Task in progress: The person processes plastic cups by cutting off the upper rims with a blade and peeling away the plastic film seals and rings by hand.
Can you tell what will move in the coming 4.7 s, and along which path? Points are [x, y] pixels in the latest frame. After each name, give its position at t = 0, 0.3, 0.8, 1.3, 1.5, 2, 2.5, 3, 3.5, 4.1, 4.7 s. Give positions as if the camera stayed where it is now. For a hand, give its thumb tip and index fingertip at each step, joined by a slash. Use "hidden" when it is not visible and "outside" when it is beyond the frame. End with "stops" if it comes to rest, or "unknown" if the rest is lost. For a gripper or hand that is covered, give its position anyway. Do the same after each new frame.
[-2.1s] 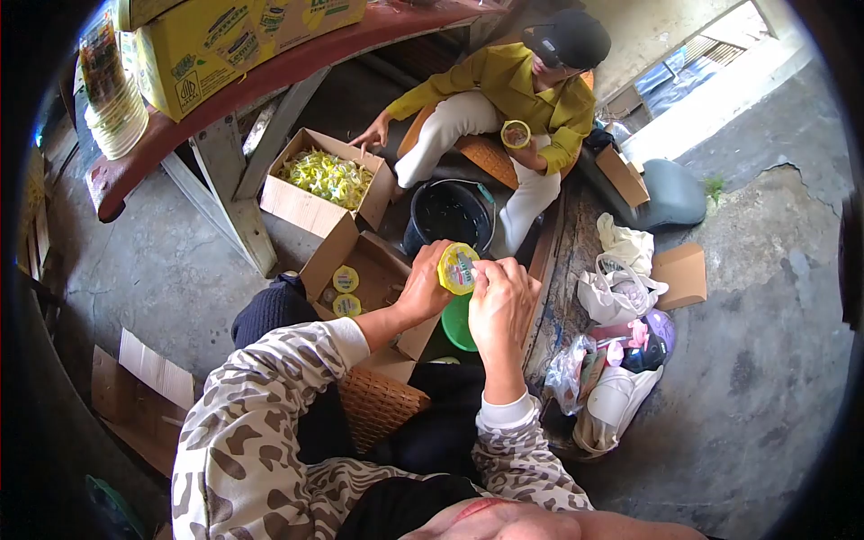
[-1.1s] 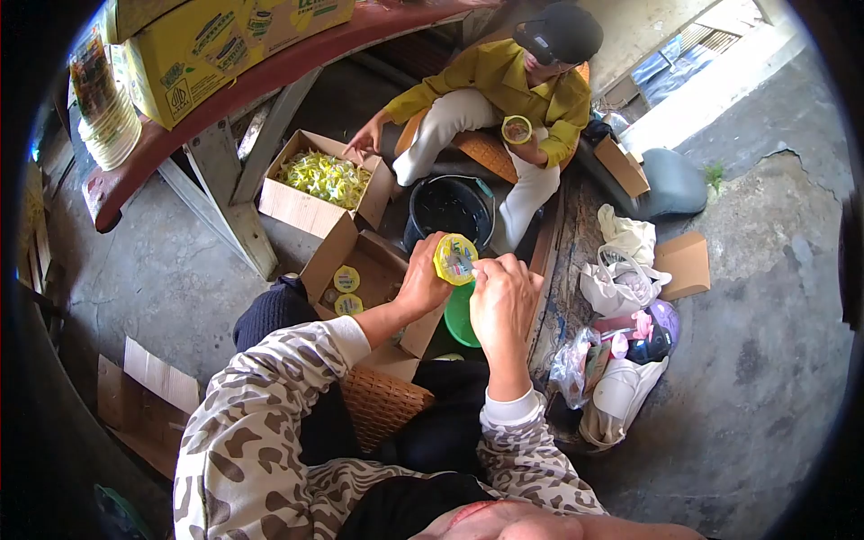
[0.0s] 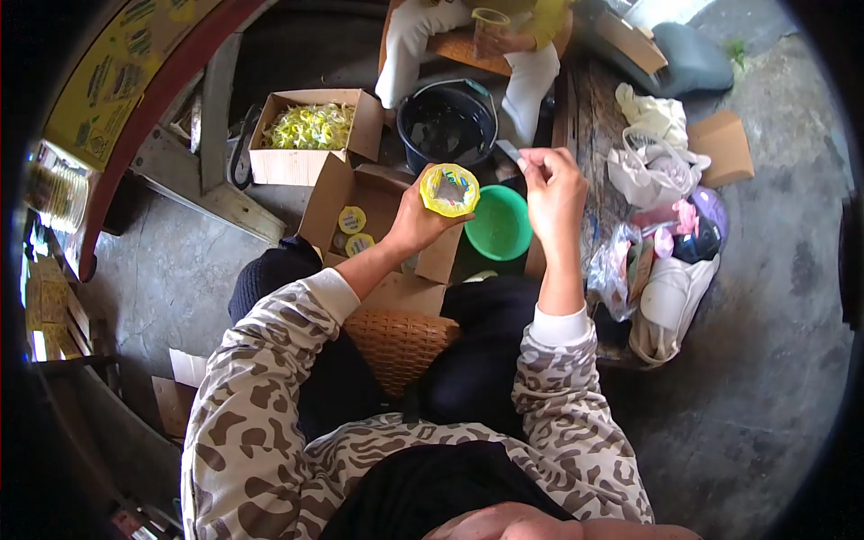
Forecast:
clear plastic cup with yellow rim: [448, 193] [463, 199] [422, 148] [430, 149] [436, 147] [436, 140] [436, 145] [441, 139] [456, 138] [420, 176] [412, 163]
small metal cutter blade: [509, 150] [533, 154] [555, 154] [551, 154] [549, 154] hidden hidden hidden hidden [458, 182] [462, 160]
printed plastic film seal: [450, 189] [465, 196] [434, 134] [441, 147] [439, 148] [438, 142] [439, 146] [444, 139] [469, 115] [422, 171] [417, 159]
left hand: [473, 215]/[456, 177] [488, 222]/[476, 189] [441, 152]/[417, 130] [436, 162]/[422, 152] [431, 160]/[429, 139] [435, 149]/[427, 132] [431, 153]/[431, 135] [442, 149]/[433, 128] [460, 133]/[456, 128] [428, 207]/[427, 158] [428, 184]/[416, 149]
right hand: [524, 159]/[525, 152] [545, 163]/[546, 160] [566, 163]/[567, 160] [562, 164]/[559, 165] [561, 165]/[559, 164] [552, 192]/[551, 194] [513, 232]/[516, 220] [502, 228]/[504, 233] [514, 199]/[512, 199] [475, 188]/[473, 185] [480, 169]/[478, 161]

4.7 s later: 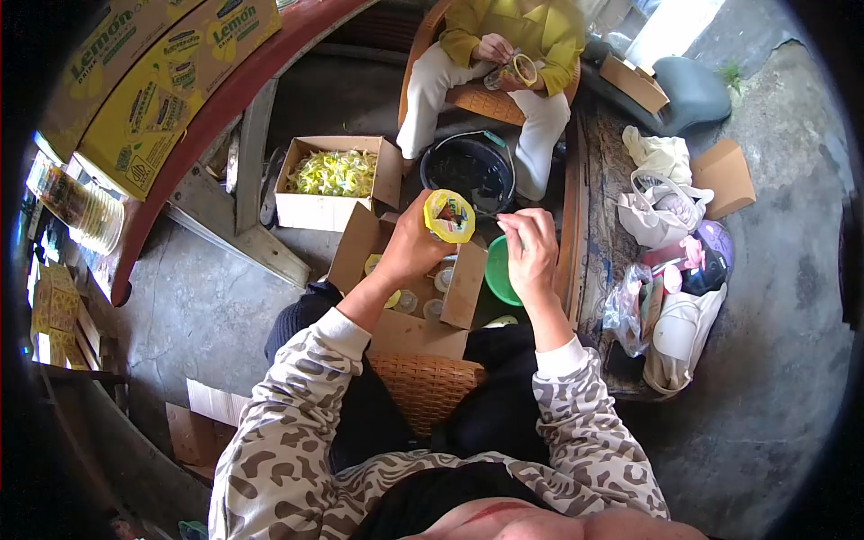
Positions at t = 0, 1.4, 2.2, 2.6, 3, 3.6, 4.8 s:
clear plastic cup with yellow rim: [445, 220] [436, 239] [435, 246] [450, 225] [436, 224] [436, 232] [445, 234]
small metal cutter blade: [490, 217] [466, 231] [466, 235] [478, 223] [472, 229] stops
left hand: [460, 239]/[449, 207] [455, 252]/[458, 233] [453, 259]/[455, 242] [458, 244]/[456, 211] [456, 241]/[452, 211] [455, 249]/[457, 225] [464, 257]/[463, 229]
right hand: [506, 226]/[505, 219] [481, 246]/[478, 235] [483, 245]/[482, 238] [497, 233]/[495, 230] [491, 242]/[489, 233] [484, 245]/[484, 239] [484, 247]/[483, 240]

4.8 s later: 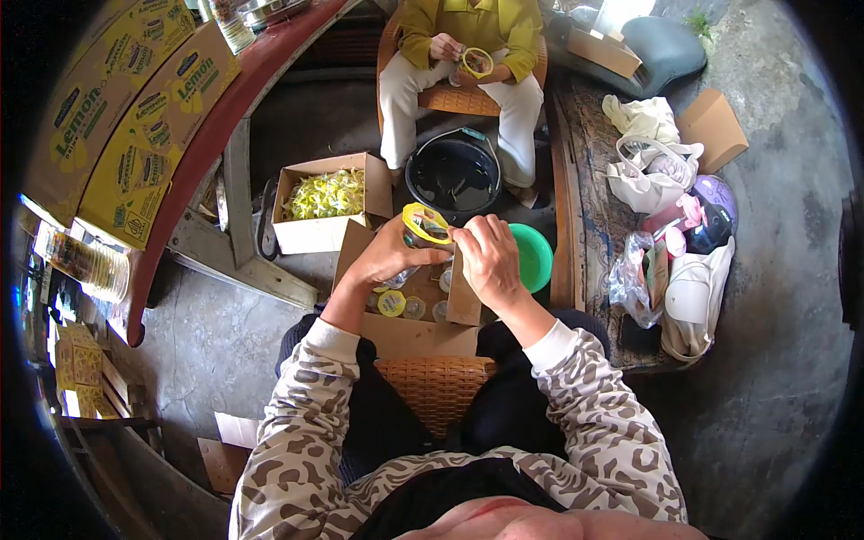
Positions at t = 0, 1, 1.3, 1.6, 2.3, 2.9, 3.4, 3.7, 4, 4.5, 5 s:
clear plastic cup with yellow rim: [420, 235] [417, 225] [414, 234] [422, 227] [418, 236] [421, 237] [383, 208] [384, 232] [374, 229] [372, 227] [386, 213]
small metal cutter blade: [443, 231] [445, 224] [444, 226] [444, 230] [444, 226] [451, 224] hidden hidden hidden hidden [455, 180]
printed plastic film seal: [428, 224] [424, 217] [422, 216] [429, 221] [430, 222] [432, 223] [390, 196] hidden hidden hidden [390, 192]
left hand: [441, 254]/[438, 227] [433, 238]/[423, 210] [430, 242]/[429, 223] [433, 244]/[427, 213] [436, 249]/[435, 233] [441, 252]/[439, 228] [401, 217]/[391, 204] [402, 211]/[389, 201] [386, 208]/[376, 195] [386, 206]/[375, 194] [406, 207]/[387, 191]
right hand: [460, 241]/[457, 234] [465, 234]/[462, 229] [463, 239]/[458, 228] [460, 240]/[458, 231] [465, 236]/[459, 229] [472, 233]/[469, 231] [462, 277]/[467, 266] [484, 335]/[498, 316] [494, 321]/[503, 298] [459, 289]/[465, 277] [481, 188]/[479, 185]

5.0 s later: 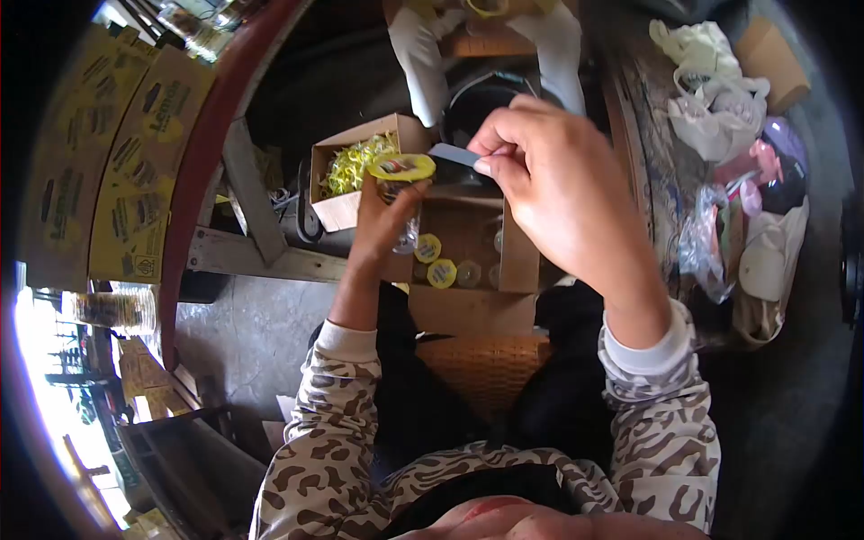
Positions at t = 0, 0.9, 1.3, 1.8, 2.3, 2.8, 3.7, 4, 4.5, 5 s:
clear plastic cup with yellow rim: [401, 193] [422, 197] [423, 198] [410, 199] [412, 205] [417, 219] [420, 205] [418, 208] [415, 218] [425, 194]
small metal cutter blade: [456, 155] [445, 181] [448, 180] [465, 167] [450, 186] [442, 194] [447, 186] [445, 191] [440, 197] [453, 181]
printed plastic film seal: [402, 167] [425, 184] [426, 186] [413, 179] [415, 187] [423, 195] [425, 190] [423, 191] [421, 198] [431, 183]
left hand: [422, 184]/[401, 165] [445, 204]/[428, 177] [443, 206]/[430, 182] [434, 201]/[426, 180] [437, 215]/[433, 194] [444, 226]/[440, 195] [440, 219]/[434, 184] [438, 224]/[432, 183] [442, 236]/[438, 195] [446, 213]/[435, 177]
right hand: [496, 161]/[493, 157] [478, 189]/[472, 178] [481, 186]/[472, 178] [495, 169]/[490, 164] [483, 193]/[471, 184] [470, 205]/[466, 193] [477, 194]/[472, 184] [475, 195]/[472, 188] [470, 207]/[469, 203] [485, 183]/[477, 181]

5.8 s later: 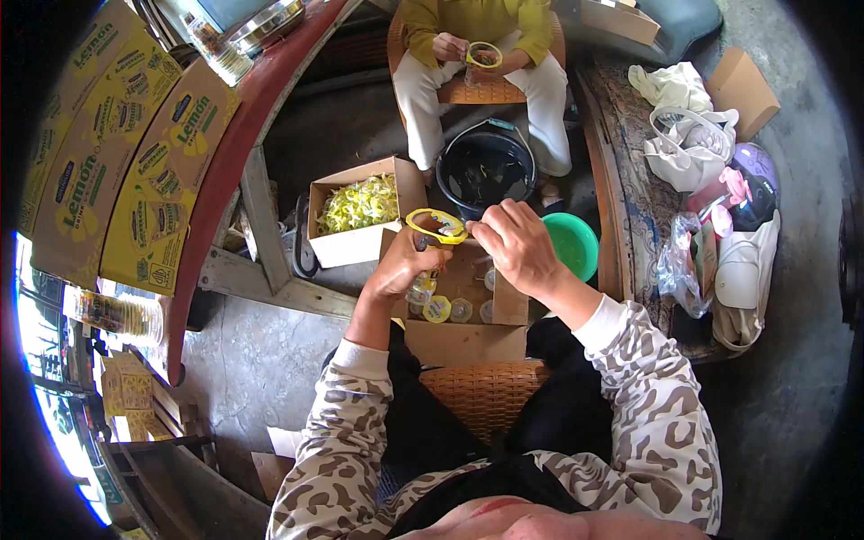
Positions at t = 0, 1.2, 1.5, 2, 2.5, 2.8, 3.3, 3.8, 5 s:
clear plastic cup with yellow rim: [431, 246] [434, 238] [430, 247] [438, 227] [433, 238] [428, 248] [436, 250] [435, 250] [420, 196]
small metal cutter blade: [459, 228] [458, 226] [458, 230] [461, 221] [458, 224] [458, 224] [461, 229] [464, 225] [481, 260]
printed plastic film seal: [437, 225] [441, 222] [438, 224] [443, 218] [440, 221] [437, 222] [445, 227] [445, 224] [422, 191]
left hand: [449, 256]/[451, 231] [450, 250]/[447, 222] [447, 251]/[445, 229] [455, 240]/[441, 210] [450, 245]/[446, 223] [436, 248]/[440, 232] [445, 249]/[448, 240] [443, 247]/[454, 241] [440, 217]/[423, 187]
right hand: [478, 236]/[482, 232] [479, 234]/[482, 226] [473, 239]/[479, 236] [483, 228]/[481, 224] [482, 228]/[487, 226] [482, 231]/[481, 230] [476, 235]/[484, 236] [490, 232]/[486, 230] [503, 272]/[503, 267]

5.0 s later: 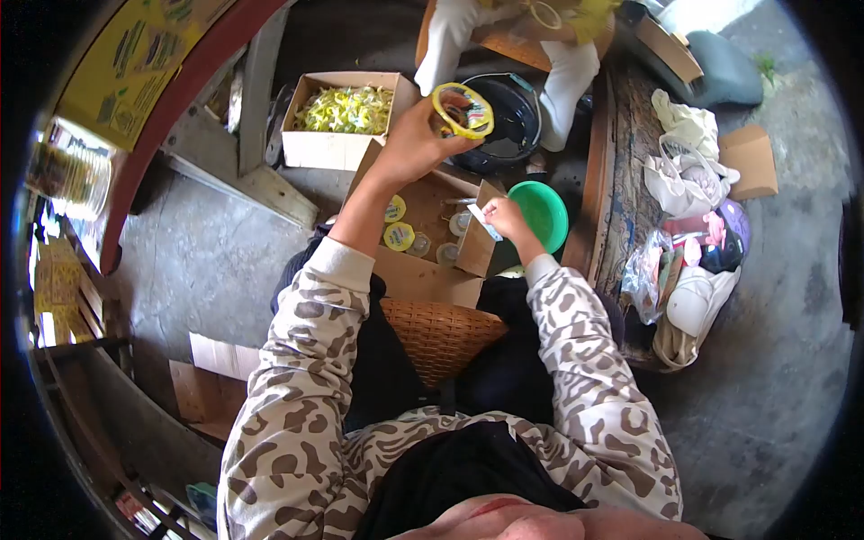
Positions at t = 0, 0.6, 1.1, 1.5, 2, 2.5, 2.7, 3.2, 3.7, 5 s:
clear plastic cup with yellow rim: [459, 113] [460, 109] [456, 109] [490, 153] [495, 180] [487, 217] [495, 185] [494, 176] [496, 205] [486, 153]
small metal cutter blade: [463, 201] [447, 242] [435, 277] stops
printed plastic film seal: [463, 109] [469, 102] [466, 105] [500, 150] [516, 181] [596, 163] [572, 170] [556, 165] hidden [527, 175]
left hand: [474, 142]/[464, 106] [476, 135]/[458, 98] [472, 139]/[455, 97] [493, 172]/[482, 140] [497, 204]/[499, 170] [471, 254]/[499, 223] [492, 224]/[513, 182] [499, 200]/[509, 161] [490, 210]/[510, 185] [508, 182]/[498, 134]
right hand: [481, 220]/[482, 214] [433, 276]/[433, 267] [435, 221]/[435, 211] [523, 144]/[525, 134] [522, 175]/[518, 168] [598, 147]/[592, 148] [574, 153]/[567, 151] [561, 164]/[549, 156] [494, 223]/[496, 220] [533, 156]/[525, 155]

